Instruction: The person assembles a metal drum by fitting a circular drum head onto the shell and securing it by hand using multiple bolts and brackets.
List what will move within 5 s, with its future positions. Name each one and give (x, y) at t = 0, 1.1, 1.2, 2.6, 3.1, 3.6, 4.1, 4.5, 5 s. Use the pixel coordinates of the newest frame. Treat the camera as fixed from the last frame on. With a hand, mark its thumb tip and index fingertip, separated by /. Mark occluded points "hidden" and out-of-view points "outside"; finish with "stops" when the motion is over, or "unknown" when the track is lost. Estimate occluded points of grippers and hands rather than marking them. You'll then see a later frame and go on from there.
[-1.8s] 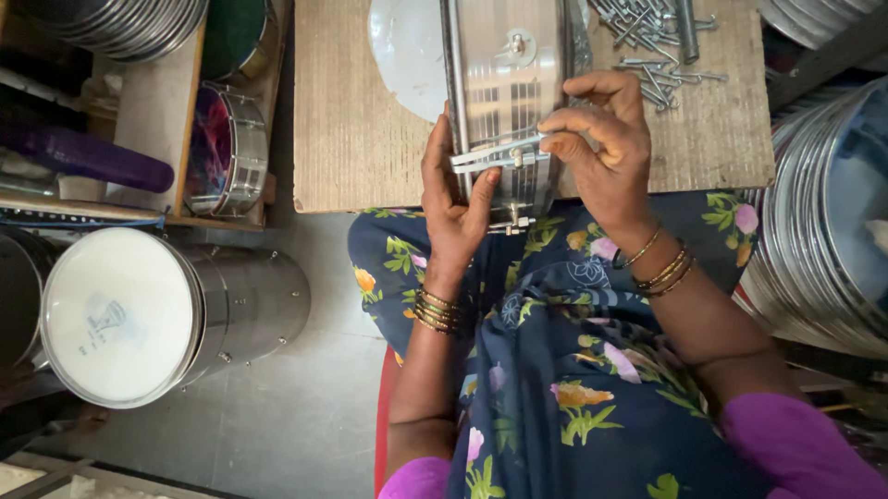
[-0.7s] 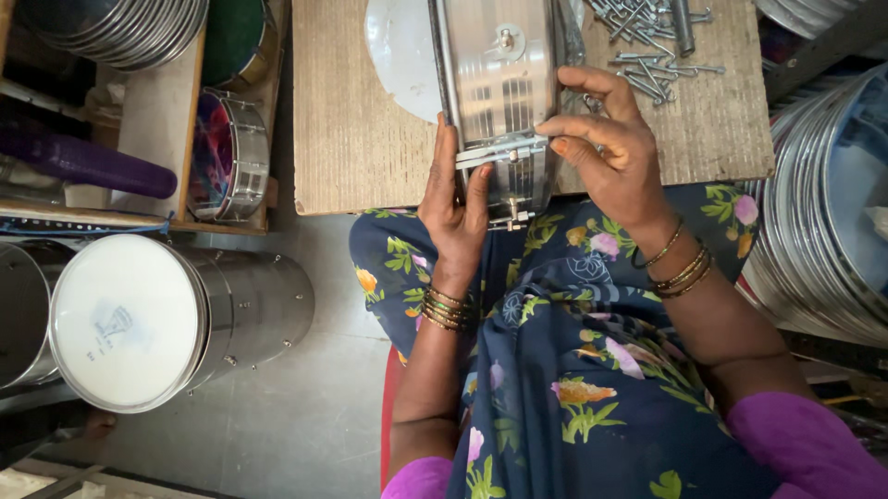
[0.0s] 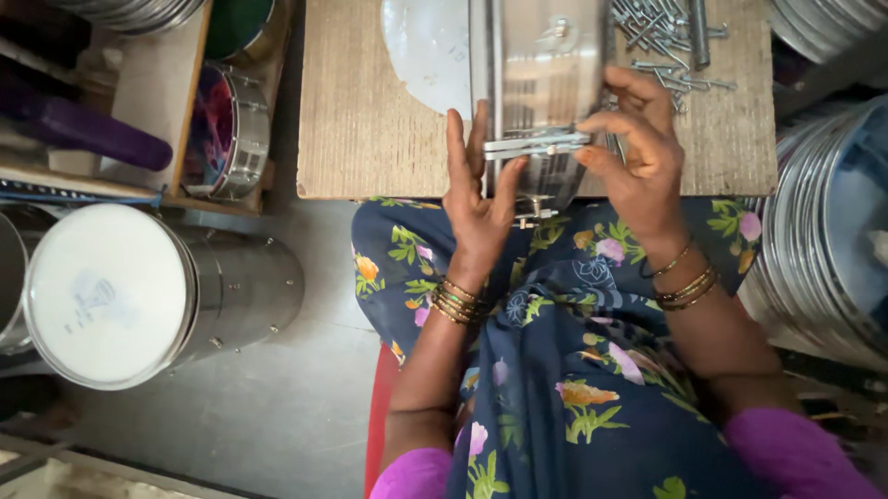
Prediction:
metal drum with white head: (541, 86) (553, 66) (554, 65) (547, 81) (541, 82) (549, 87) (547, 84) (549, 73) (553, 63)
metal hook bolt: (534, 150) (591, 142) (587, 141) (541, 161) (536, 165) (541, 164) (534, 153) (529, 159) (521, 160)
metal hook bolt: (533, 140) (591, 132) (587, 131) (541, 151) (537, 155) (541, 155) (535, 164) (539, 152) (521, 149)
left hand: (517, 162)/(449, 112) (563, 157)/(534, 121) (561, 156)/(531, 120) (523, 170)/(490, 147) (516, 174)/(485, 152) (524, 174)/(492, 152) (521, 173)/(490, 152) (522, 165)/(471, 122) (523, 159)/(477, 105)
right hand: (574, 151)/(582, 123) (627, 138)/(639, 124) (627, 139)/(639, 122) (583, 156)/(594, 134) (578, 161)/(586, 137) (598, 152)/(596, 133) (583, 172)/(588, 154) (584, 151)/(572, 132) (540, 155)/(536, 129)

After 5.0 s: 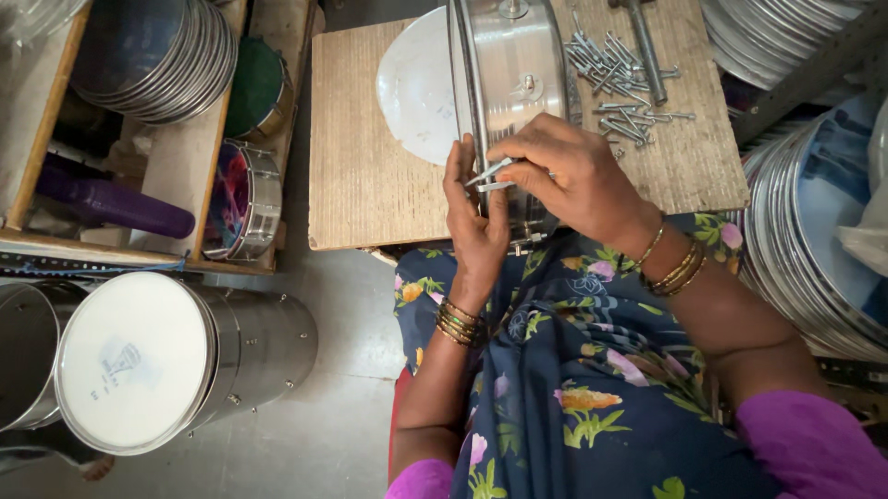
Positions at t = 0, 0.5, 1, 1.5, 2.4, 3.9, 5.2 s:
metal drum with white head: (513, 104) (498, 122) (495, 124) (494, 123) (494, 120) (491, 123) (499, 120)
metal hook bolt: (497, 186) (498, 185) (493, 186) (491, 186) (496, 187) (521, 188) (521, 188)
metal hook bolt: (488, 172) (549, 77) (533, 59) (534, 74) (479, 90) (479, 102) (488, 109)
left hand: (498, 185)/(454, 143) (479, 186)/(446, 145) (480, 185)/(446, 144) (480, 187)/(445, 144) (479, 191)/(447, 134) (468, 135)/(429, 98) (478, 141)/(441, 101)
right hand: (505, 175)/(499, 154) (565, 66)/(577, 48) (521, 76)/(532, 56) (580, 64)/(564, 39) (526, 94)/(524, 79) (521, 120)/(525, 91) (538, 73)/outside

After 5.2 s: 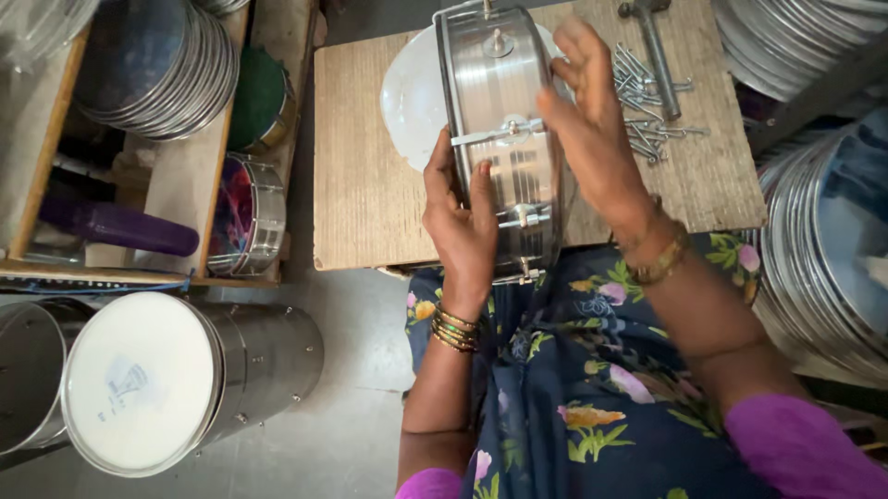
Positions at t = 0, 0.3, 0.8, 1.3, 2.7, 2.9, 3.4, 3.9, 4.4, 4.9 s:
right hand: (542, 99)/(570, 25) (535, 78)/(571, 6) (546, 116)/(592, 35) (539, 122)/(587, 43) (527, 115)/(529, 114) (534, 129)/(536, 114) (524, 128)/(529, 117) (523, 127)/(530, 116) (518, 134)/(522, 112) (525, 120)/(520, 111)

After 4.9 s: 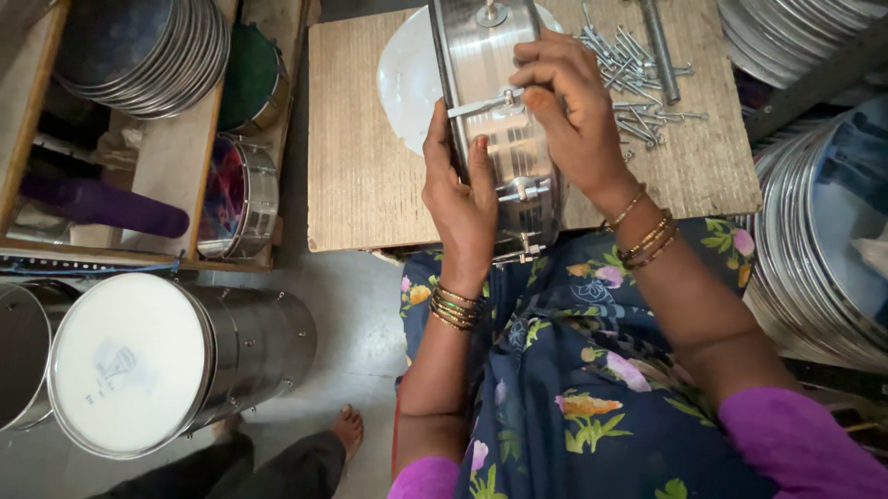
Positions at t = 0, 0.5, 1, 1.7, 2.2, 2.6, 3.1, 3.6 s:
metal drum with white head: (497, 122) (494, 124) (493, 127) (491, 128) (501, 129) (499, 127) (498, 127) (488, 141)
metal hook bolt: (522, 193) (522, 193) (522, 193) (500, 190) (503, 192) (503, 189) (505, 187) (498, 229)
metal hook bolt: (487, 104) (484, 102) (482, 105) (479, 98) (485, 98) (484, 97) (486, 95) (478, 144)
left hand: (476, 140)/(435, 100) (473, 140)/(433, 100) (474, 134)/(429, 91) (467, 124)/(425, 80) (473, 133)/(432, 92) (472, 124)/(430, 80) (471, 124)/(431, 79) (436, 148)/(418, 116)
right hand: (526, 95)/(521, 86) (515, 91)/(516, 83) (516, 101)/(516, 89) (513, 188)/(515, 166) (514, 196)/(527, 185) (519, 194)/(525, 178) (522, 189)/(527, 178) (515, 228)/(523, 216)

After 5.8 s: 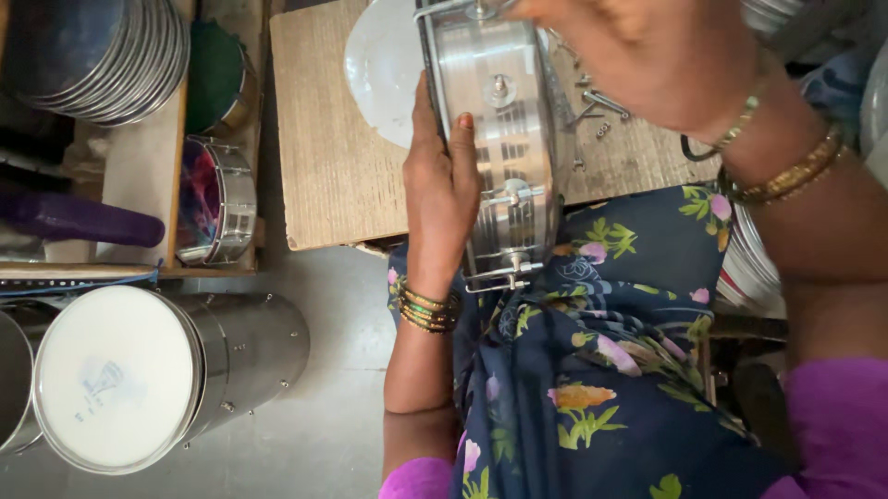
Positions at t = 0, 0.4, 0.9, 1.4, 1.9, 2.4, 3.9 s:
metal drum with white head: (497, 141) (499, 147) (503, 151) (513, 151) (512, 152) (467, 135) (490, 127)
metal hook bolt: hidden hidden hidden hidden (490, 103) (434, 86) (472, 83)
left hand: (461, 117)/(424, 69) (461, 121)/(421, 73) (471, 117)/(430, 77) (492, 124)/(449, 87) (493, 130)/(424, 68) (430, 118)/(378, 79) (450, 118)/(408, 79)
right hand: (547, 17)/(529, 8) (425, 69)/(409, 69) (444, 76)/(422, 79) (451, 92)/(426, 72) (466, 88)/(454, 68) (649, 46)/(662, 48) (532, 76)/(531, 52)

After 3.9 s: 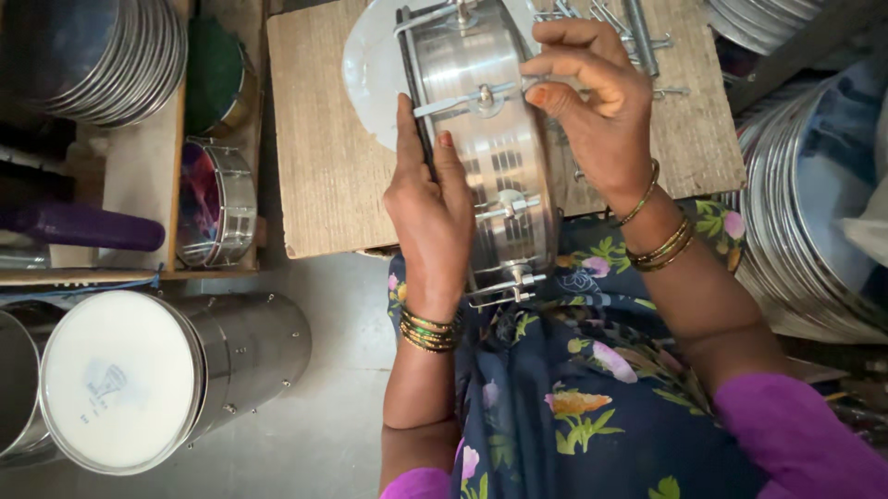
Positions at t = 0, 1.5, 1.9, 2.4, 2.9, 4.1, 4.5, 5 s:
metal drum with white head: (483, 146) (487, 153) (481, 158) (483, 164) (485, 163) (483, 167) (481, 161) (486, 160)
metal hook bolt: (465, 100) (484, 128) (475, 138) (479, 155) (482, 158) (476, 165) stops
left hand: (442, 136)/(399, 95) (457, 162)/(410, 112) (446, 176)/(404, 130) (451, 193)/(409, 146) (453, 196)/(411, 149) (451, 200)/(412, 154) (451, 207)/(413, 164) (457, 199)/(413, 158)
right hand: (527, 93)/(527, 69) (546, 98)/(530, 95) (520, 140)/(521, 106) (519, 158)/(528, 127) (537, 151)/(535, 126) (530, 142)/(565, 58) (530, 141)/(574, 39) (523, 152)/(570, 49)

